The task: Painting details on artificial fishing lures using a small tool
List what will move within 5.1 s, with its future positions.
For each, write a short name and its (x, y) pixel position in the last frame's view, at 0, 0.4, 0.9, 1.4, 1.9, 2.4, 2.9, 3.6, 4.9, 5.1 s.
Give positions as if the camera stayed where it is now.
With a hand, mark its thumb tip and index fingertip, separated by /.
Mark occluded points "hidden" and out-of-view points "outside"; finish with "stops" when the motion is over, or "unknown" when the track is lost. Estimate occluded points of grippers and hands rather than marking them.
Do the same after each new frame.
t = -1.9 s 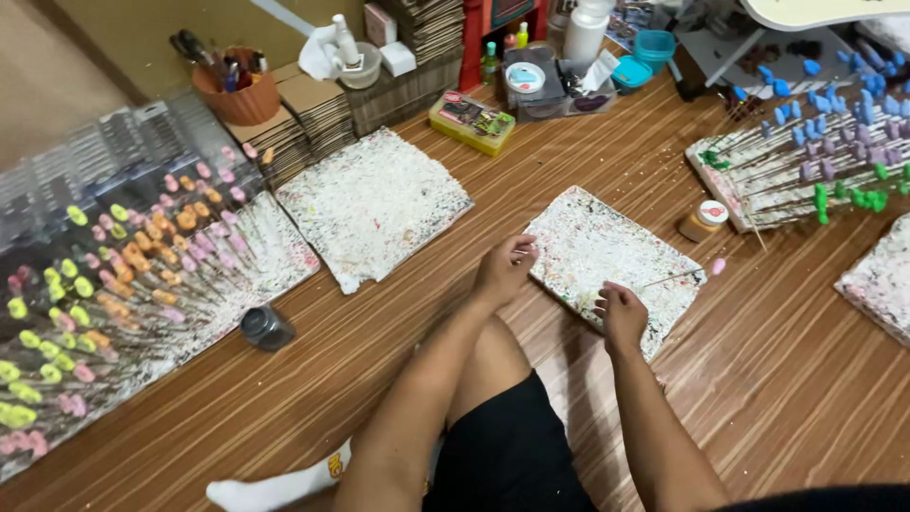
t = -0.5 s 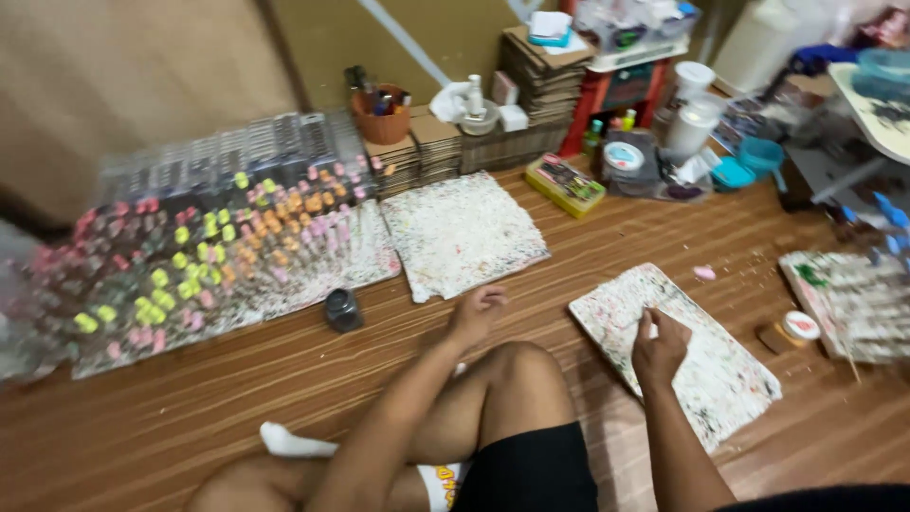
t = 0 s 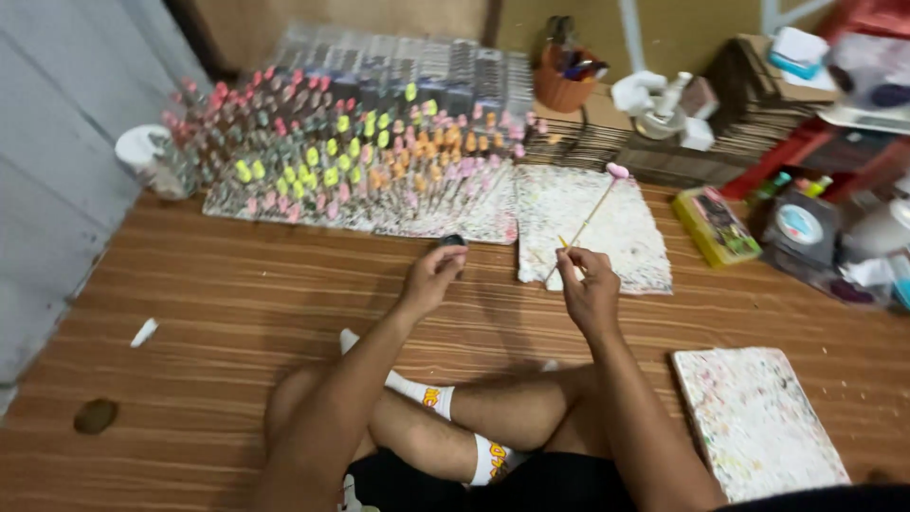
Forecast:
pink lure on a wooden skewer: (617, 171) (531, 151) (535, 181) (515, 192) (508, 185) (504, 187) (505, 191) (504, 191) (407, 187) (410, 188)
thin yellow paintbrush: (567, 247) (502, 241) (529, 215) (500, 221) (501, 223) (499, 224) (500, 228) (498, 225) (471, 242) (461, 241)
left hand: (465, 262)/(467, 251) (474, 256)/(479, 251) (474, 279)/(478, 274) (507, 228)/(513, 214) (517, 228)/(519, 214) (515, 221)/(513, 209) (514, 230)/(512, 216) (514, 229)/(513, 214) (395, 227)/(401, 222) (397, 223)/(404, 214)
right hand: (560, 257)/(560, 257) (486, 233)/(485, 234) (526, 209)/(521, 210) (523, 217)/(513, 219) (530, 222)/(519, 217) (527, 222)/(513, 220) (528, 229)/(514, 226) (524, 226)/(512, 223) (469, 240)/(460, 240) (461, 240)/(457, 240)

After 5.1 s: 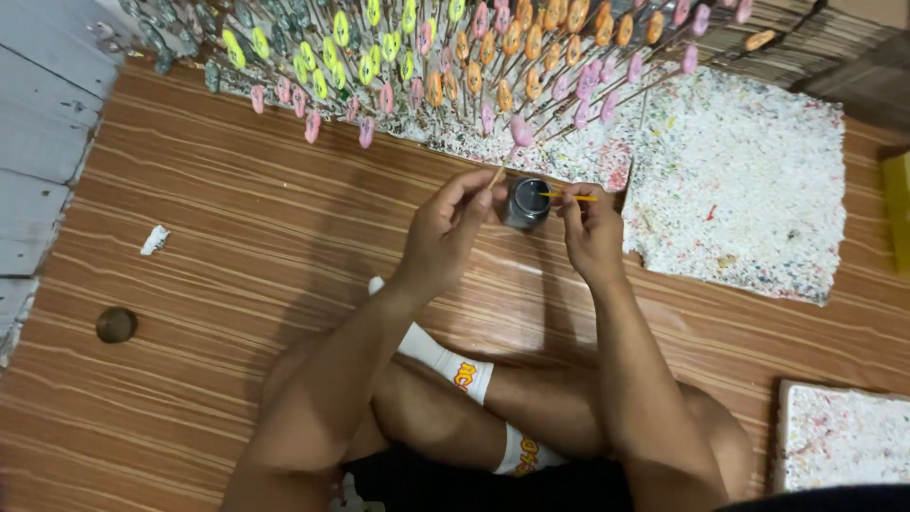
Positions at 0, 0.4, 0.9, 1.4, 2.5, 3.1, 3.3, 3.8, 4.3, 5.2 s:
pink lure on a wooden skewer: (520, 132) (516, 135) (516, 160) (553, 236) (558, 268) (558, 270) (557, 270) (559, 274) (553, 267) (544, 228)
thin yellow paintbrush: (570, 196) (554, 195) (571, 186) (641, 262) (639, 291) (640, 287) (643, 287) (647, 281) (639, 302) (674, 274)
left hand: (486, 196)/(501, 174) (483, 184)/(497, 167) (493, 196)/(511, 187) (533, 247)/(550, 248) (537, 270)/(559, 274) (538, 273)/(560, 276) (536, 273)/(557, 276) (540, 276)/(561, 282) (537, 269)/(553, 276) (531, 241)/(549, 252)
right hand: (570, 196)/(565, 193) (552, 197)/(550, 190) (581, 187)/(574, 179) (630, 261)/(618, 254) (601, 285)/(602, 285) (604, 282)/(604, 282) (608, 280)/(607, 282) (612, 275)/(608, 274) (602, 290)/(600, 293) (652, 258)/(611, 254)

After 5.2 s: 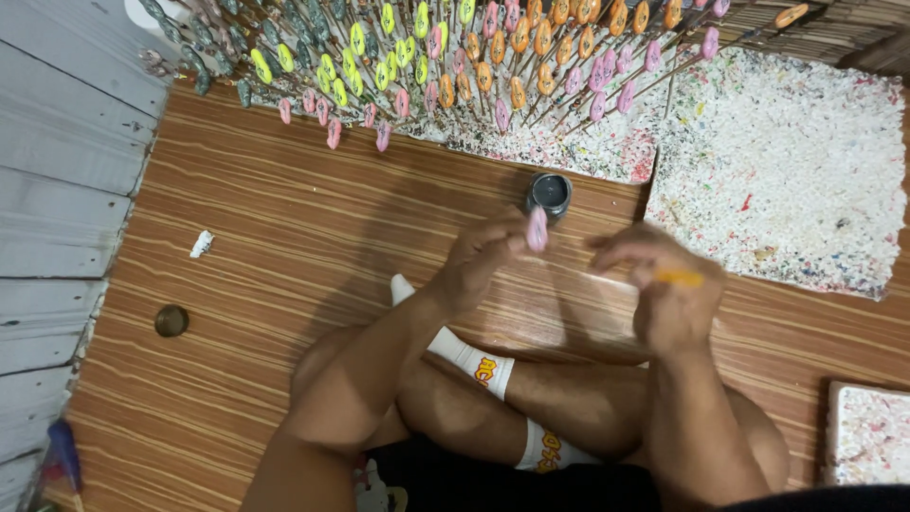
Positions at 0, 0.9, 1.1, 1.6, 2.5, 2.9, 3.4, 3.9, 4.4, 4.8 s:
pink lure on a wooden skewer: (536, 229) (500, 164) (514, 193) (537, 215) (542, 215) (541, 214) (483, 162) (497, 168) (513, 190) (588, 237)
thin yellow paintbrush: (661, 273) (569, 204) (614, 209) (594, 242) (603, 245) (582, 254) (574, 199) (571, 203) (627, 199) (667, 314)
left hand: (523, 242)/(542, 253) (500, 210)/(513, 192) (530, 233)/(541, 216) (558, 256)/(566, 237) (558, 256)/(566, 235) (559, 259)/(565, 248) (493, 212)/(505, 198) (501, 210)/(515, 193) (532, 229)/(543, 211) (606, 286)/(618, 265)
right hand: (638, 257)/(601, 254) (565, 207)/(563, 198) (620, 201)/(611, 200) (577, 236)/(577, 230) (589, 240)/(588, 238) (568, 246)/(565, 245) (575, 200)/(573, 193) (564, 207)/(559, 197) (639, 198)/(629, 189) (647, 308)/(649, 294)

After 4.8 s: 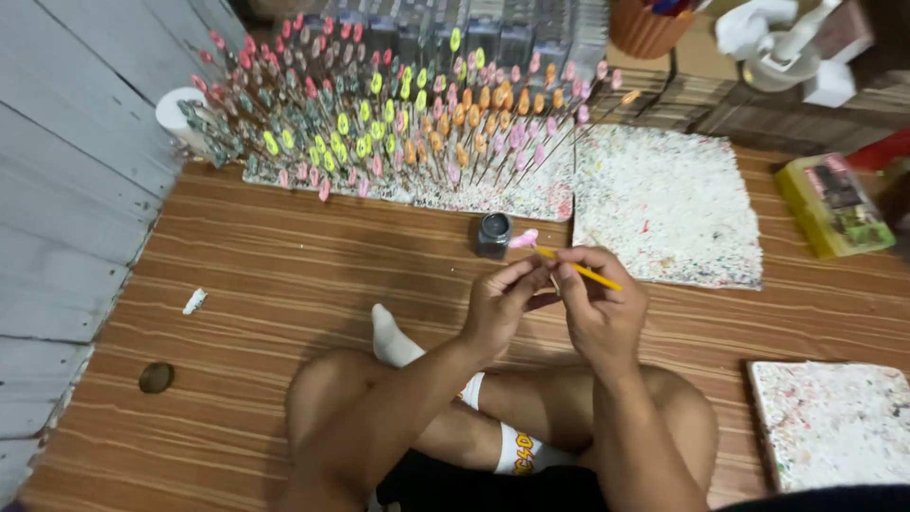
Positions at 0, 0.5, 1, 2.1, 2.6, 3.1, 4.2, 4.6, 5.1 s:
pink lure on a wooden skewer: (523, 239) (551, 261) (554, 262) (517, 234) (602, 162) (592, 123) (585, 125) (585, 122) (578, 120)
thin yellow paintbrush: (577, 269) (610, 310) (616, 306) (552, 295) (570, 204) (552, 157) (550, 167) (552, 166) (604, 221)
left hand: (541, 271)/(548, 258) (573, 301)/(579, 286) (576, 302)/(585, 281) (517, 263)/(513, 249) (476, 218)/(472, 205) (464, 206)/(460, 196) (466, 205)/(464, 195) (468, 206)/(465, 196) (493, 225)/(491, 213)
right hand: (564, 268)/(564, 257) (596, 302)/(593, 296) (606, 297)/(604, 290) (532, 297)/(536, 285) (556, 199)/(559, 195) (542, 151)/(542, 149) (539, 156)/(538, 153) (541, 158)/(540, 151) (589, 215)/(592, 208)

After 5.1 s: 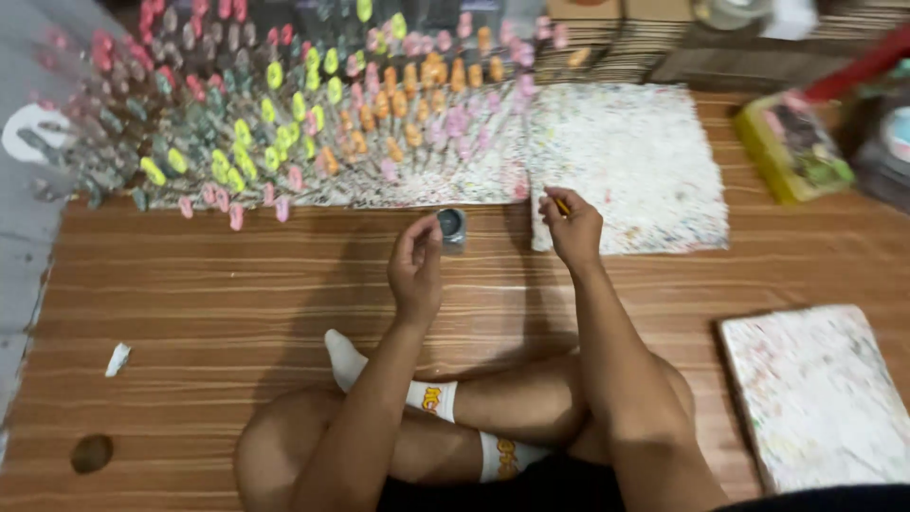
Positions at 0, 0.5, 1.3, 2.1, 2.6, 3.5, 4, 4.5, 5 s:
pink lure on a wooden skewer: hidden outside outside (791, 200) (396, 140) (350, 158) (360, 151) (335, 145) (326, 148)
thin yellow paintbrush: (560, 205) (781, 378) (857, 452) (652, 238) (461, 241) (481, 193) (473, 200) (457, 210) (454, 213)
left hand: (440, 233)/(436, 219) (706, 336)/(706, 307) (762, 373)/(765, 344) (485, 235)/(486, 212) (420, 208)/(419, 189) (414, 200)/(416, 199) (417, 207)/(416, 197) (381, 198)/(394, 184) (383, 200)/(394, 183)
right hand: (544, 201)/(546, 192) (772, 365)/(775, 356) (873, 452)/(882, 448) (660, 242)/(654, 237) (437, 243)/(443, 246) (480, 190)/(470, 192) (474, 195)/(468, 196) (456, 213)/(452, 207) (450, 220)/(445, 211)

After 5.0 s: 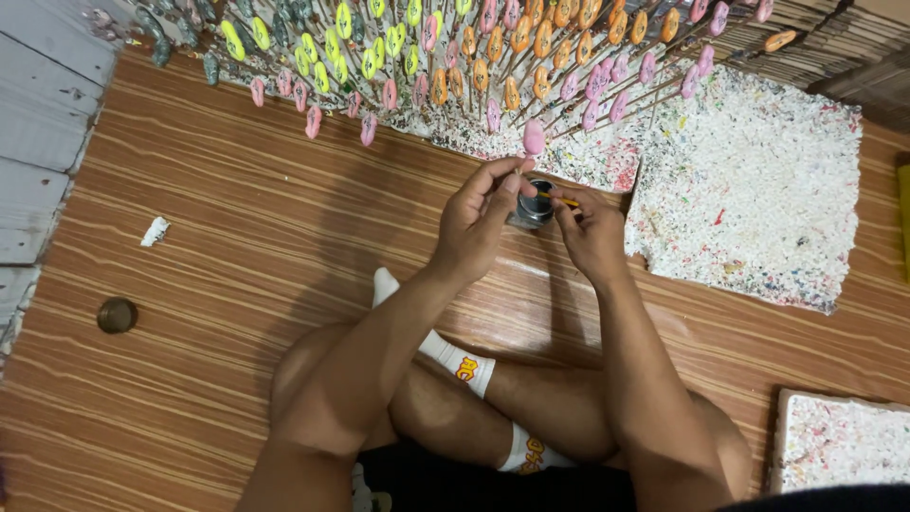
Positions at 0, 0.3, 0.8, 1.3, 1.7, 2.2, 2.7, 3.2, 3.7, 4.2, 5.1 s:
pink lure on a wooden skewer: (533, 138) (538, 156) (554, 222) (562, 248) (562, 252) (563, 255) (564, 260) (566, 264) (562, 255) (559, 256) (500, 156)
thin yellow paintbrush: (562, 199) (577, 189) (649, 260) (639, 273) (637, 281) (637, 278) (640, 281) (642, 270) (629, 292) (630, 290) (560, 204)
left hand: (515, 182)/(531, 162) (518, 192)/(538, 179) (534, 228)/(553, 232) (541, 250)/(557, 261) (543, 254)/(560, 264) (543, 256)/(559, 265) (544, 259)/(563, 269) (545, 262)/(559, 272) (541, 255)/(560, 262) (540, 255)/(556, 264) (483, 196)/(498, 180)
right hand: (554, 205)/(552, 194) (581, 191)/(575, 186) (628, 260)/(620, 247) (605, 265)/(602, 263) (600, 270)/(595, 275) (603, 266)/(596, 269) (604, 265)/(600, 268) (614, 261)/(605, 264) (594, 277)/(590, 279) (597, 273)/(591, 275) (557, 206)/(559, 200)

